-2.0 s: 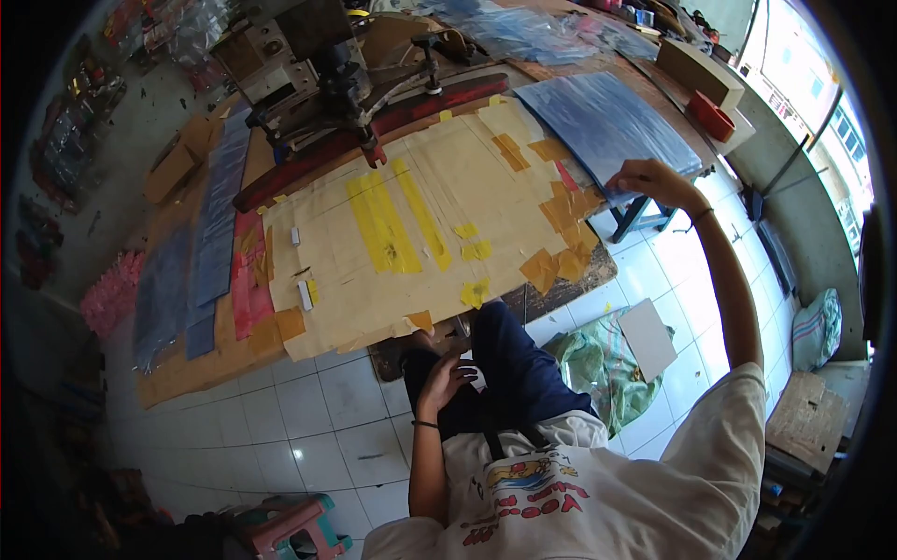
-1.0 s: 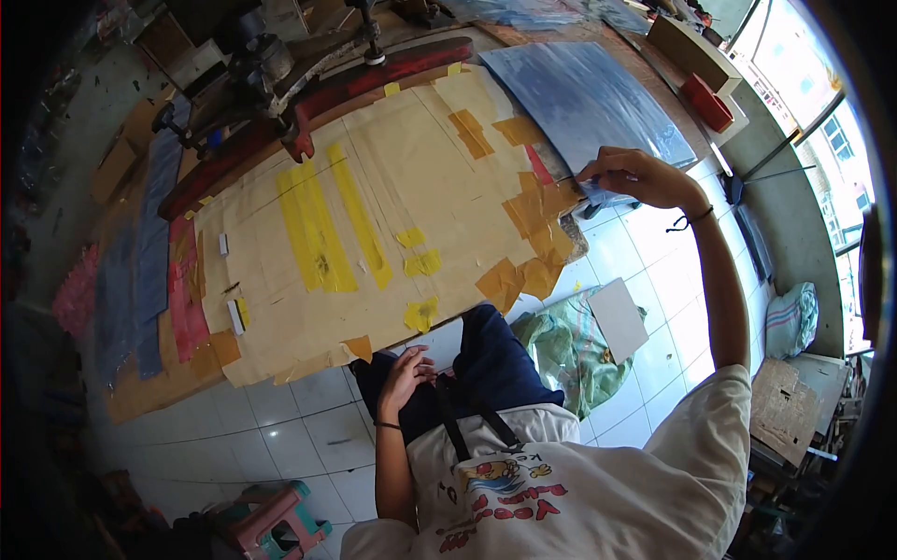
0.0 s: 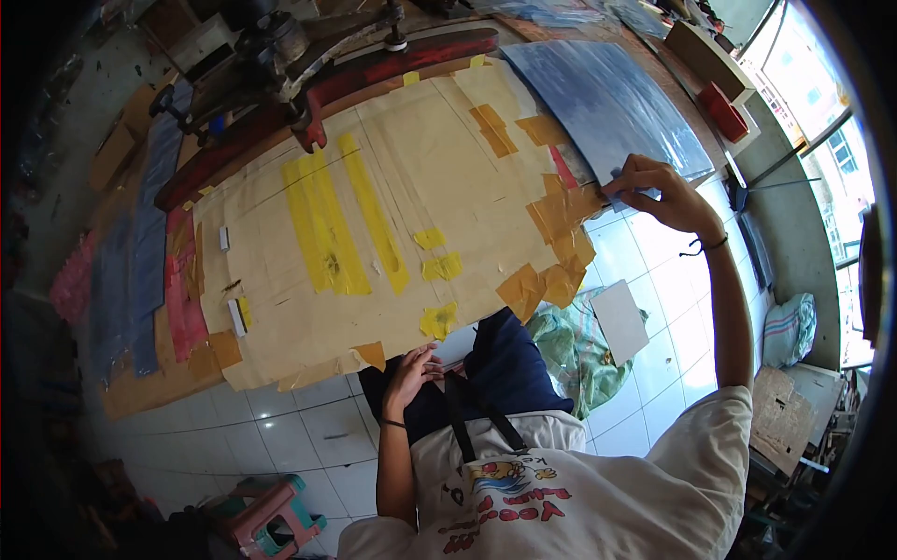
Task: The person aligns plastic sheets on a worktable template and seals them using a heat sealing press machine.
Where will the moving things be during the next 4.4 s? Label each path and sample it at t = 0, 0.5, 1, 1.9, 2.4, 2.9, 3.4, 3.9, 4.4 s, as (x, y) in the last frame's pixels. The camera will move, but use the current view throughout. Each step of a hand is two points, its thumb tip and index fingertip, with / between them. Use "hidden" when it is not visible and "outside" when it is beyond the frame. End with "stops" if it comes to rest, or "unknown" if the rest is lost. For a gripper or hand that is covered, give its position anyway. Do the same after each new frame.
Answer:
clear plastic sheet: (605, 109) (606, 109) (617, 114) (646, 125) (692, 141) (478, 254) (402, 322) (316, 317) (366, 297)
left hand: (428, 351)/(436, 348) (428, 351)/(436, 349) (553, 400)/(562, 382) (608, 225)/(606, 193) (610, 229)/(603, 189) (527, 328)/(504, 261) (347, 350)/(375, 309) (237, 384)/(258, 336) (309, 339)/(235, 312)
right hand: (621, 202)/(605, 192) (610, 195)/(607, 184) (618, 194)/(612, 189) (716, 67)/(713, 53) (812, 73)/(805, 65) (475, 334)/(459, 337) (470, 330)/(448, 228) (528, 225)/(484, 168) (518, 207)/(504, 199)

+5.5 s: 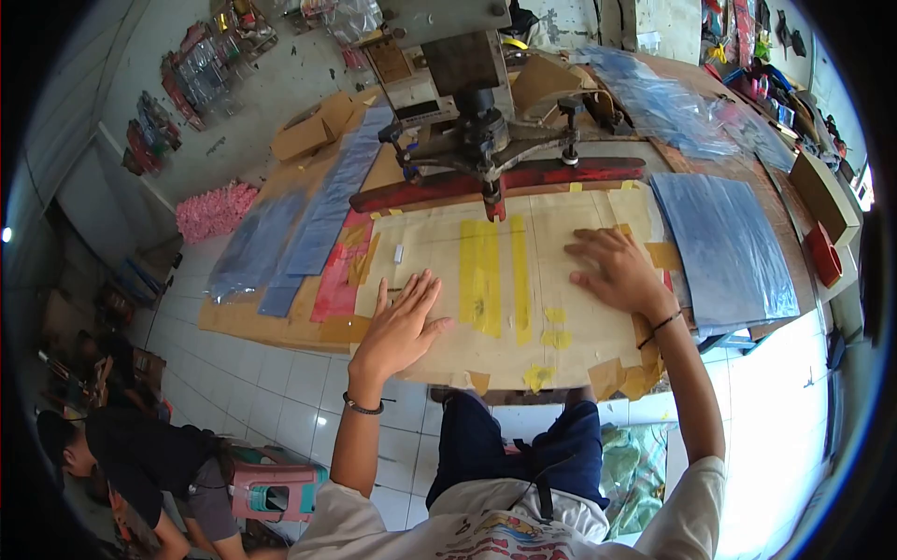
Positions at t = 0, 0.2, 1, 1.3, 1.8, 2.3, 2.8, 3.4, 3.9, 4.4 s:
clear plastic sheet: (507, 301) (510, 297) (509, 294) (506, 293) (503, 300) (496, 331) (499, 312) (489, 296) stops
left hand: (449, 323)/(434, 279) (449, 302)/(429, 264) (442, 266)/(421, 232) (440, 261)/(423, 231) (466, 309)/(448, 282) (480, 362)/(475, 322) (454, 303)/(438, 264) (442, 264)/(433, 227) (438, 257)/(429, 223) (433, 251)/(421, 222)
right hand: (579, 273)/(575, 250) (579, 271)/(575, 245) (569, 245)/(565, 228) (569, 244)/(564, 227) (585, 249)/(585, 224) (528, 277)/(511, 262) (583, 275)/(576, 248) (563, 247)/(558, 222) (558, 240)/(557, 219) (561, 239)/(559, 213)

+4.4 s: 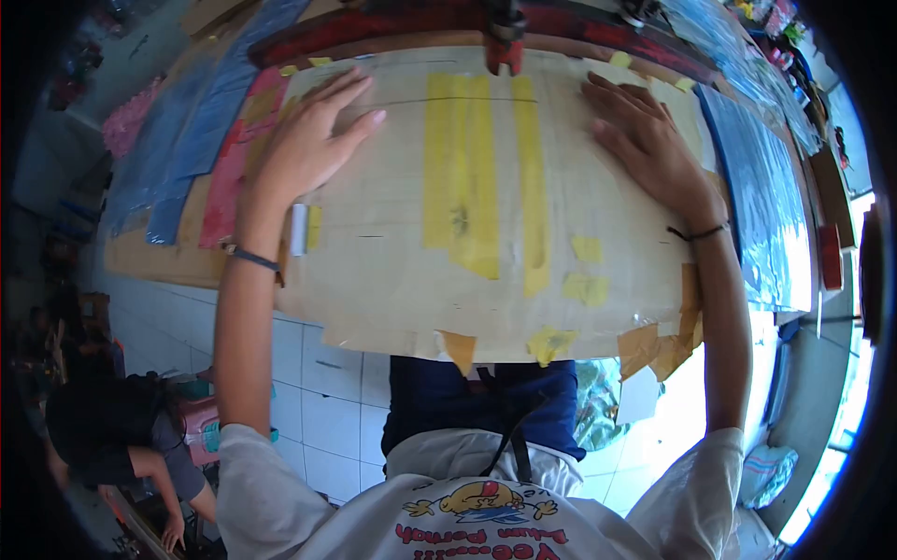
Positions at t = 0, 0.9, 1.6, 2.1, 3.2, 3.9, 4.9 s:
clear plastic sheet: (479, 199) (479, 178) (480, 188) (477, 188) (482, 200) (471, 181) (481, 192)
left hand: (379, 119)/(362, 76) (321, 104)/(332, 91) (344, 115)/(335, 104) (343, 113)/(336, 104) (350, 132)/(345, 123) (339, 110)/(338, 96) (364, 104)/(339, 82)
right hand: (595, 127)/(591, 88) (603, 128)/(594, 99) (609, 127)/(597, 106) (609, 126)/(602, 116) (607, 144)/(610, 140) (600, 145)/(591, 104) (591, 130)/(587, 90)

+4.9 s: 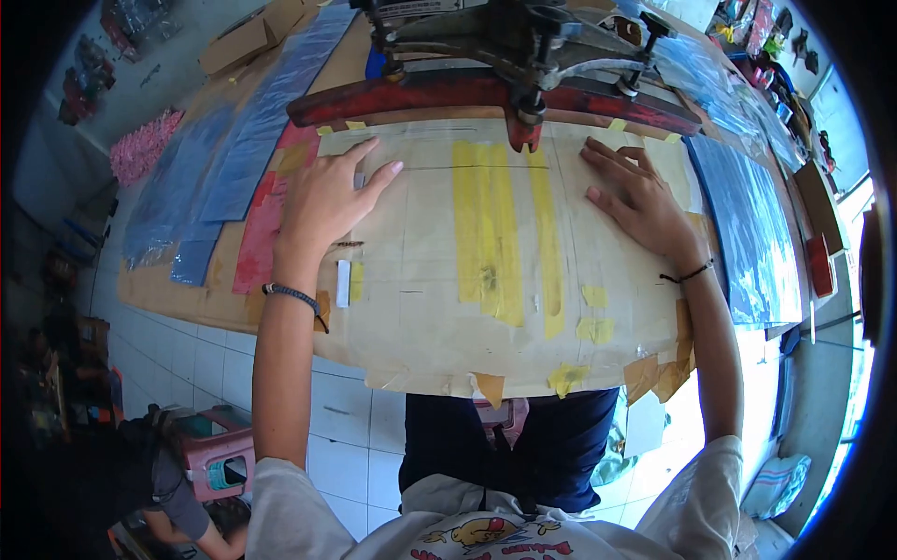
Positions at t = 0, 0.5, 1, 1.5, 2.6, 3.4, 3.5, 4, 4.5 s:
left hand: (399, 170)/(371, 145) (379, 156)/(366, 164) (366, 171)/(353, 167) (366, 364)/(319, 327) (391, 376)/(330, 323) (369, 365)/(331, 323) (371, 362)/(330, 322) (372, 352)/(335, 325) (362, 354)/(336, 326)
right hand: (594, 192)/(590, 155) (613, 202)/(614, 202) (623, 207)/(621, 200) (666, 263)/(664, 251) (676, 261)/(673, 250) (682, 264)/(679, 257) stops

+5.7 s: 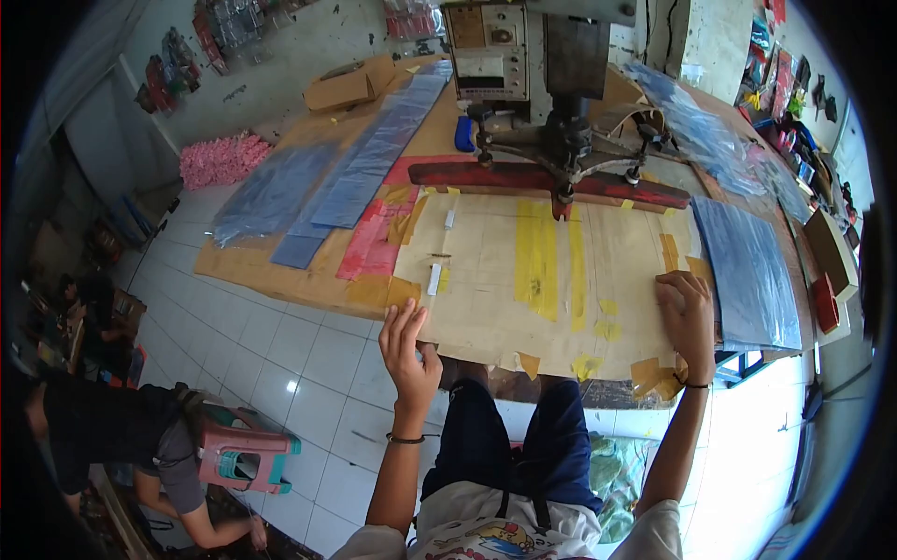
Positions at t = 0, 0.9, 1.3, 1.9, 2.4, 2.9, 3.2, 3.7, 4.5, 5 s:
clear plastic sheet: (547, 280) (547, 299) (558, 339) (550, 326) (563, 321) (566, 320) (554, 318) (554, 320) (555, 318) (541, 277)
left hand: (419, 342)/(422, 309) (461, 330)/(483, 308) (521, 368)/(520, 342) (542, 282)/(545, 249) (568, 286)/(581, 232) (565, 304)/(554, 251) (550, 299)/(540, 249) (506, 288)/(491, 248) (510, 299)/(475, 249) (498, 220)/(476, 195)
right hand: (663, 290)/(662, 281) (605, 317)/(609, 276) (616, 361)/(630, 338) (615, 262)/(619, 240) (639, 263)/(631, 255) (609, 264)/(610, 254) (568, 287)/(568, 254) (626, 284)/(640, 253) (622, 296)/(638, 263) (596, 228)/(608, 207)

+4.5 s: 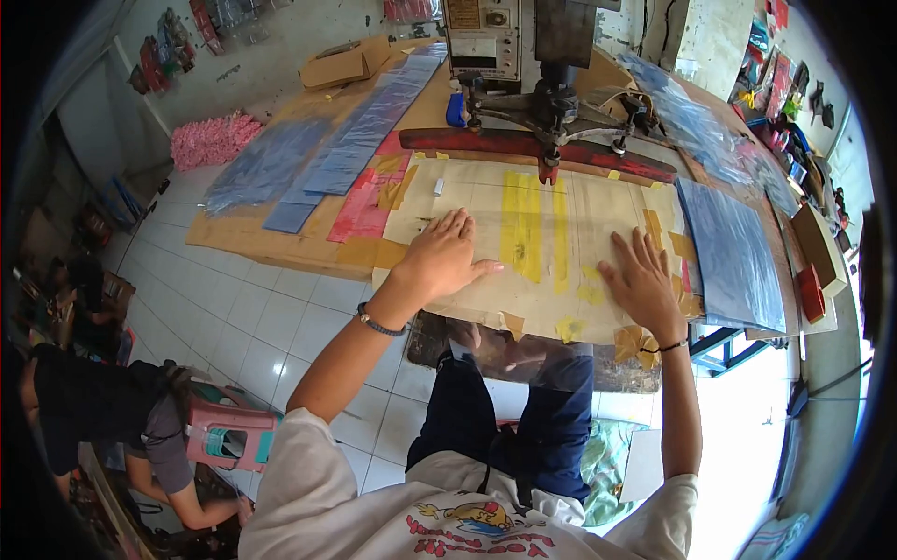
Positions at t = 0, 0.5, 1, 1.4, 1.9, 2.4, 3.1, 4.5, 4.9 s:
clear plastic sheet: (540, 287) (528, 249) (527, 245) (527, 244) (523, 243) (529, 241) (522, 244) (530, 244) (529, 245)
left hand: (496, 262)/(463, 215) (485, 190)/(465, 166) (467, 177)/(458, 158) (466, 178)/(455, 155) (447, 188)/(449, 170) (446, 198)/(447, 184) stops
right hand: (605, 263)/(621, 233) (581, 200)/(593, 183) (575, 193)/(583, 177) (578, 194)/(587, 179) (576, 204)/(584, 186) (608, 239)/(606, 217) (605, 245)/(600, 223) (606, 244)/(600, 224) unknown

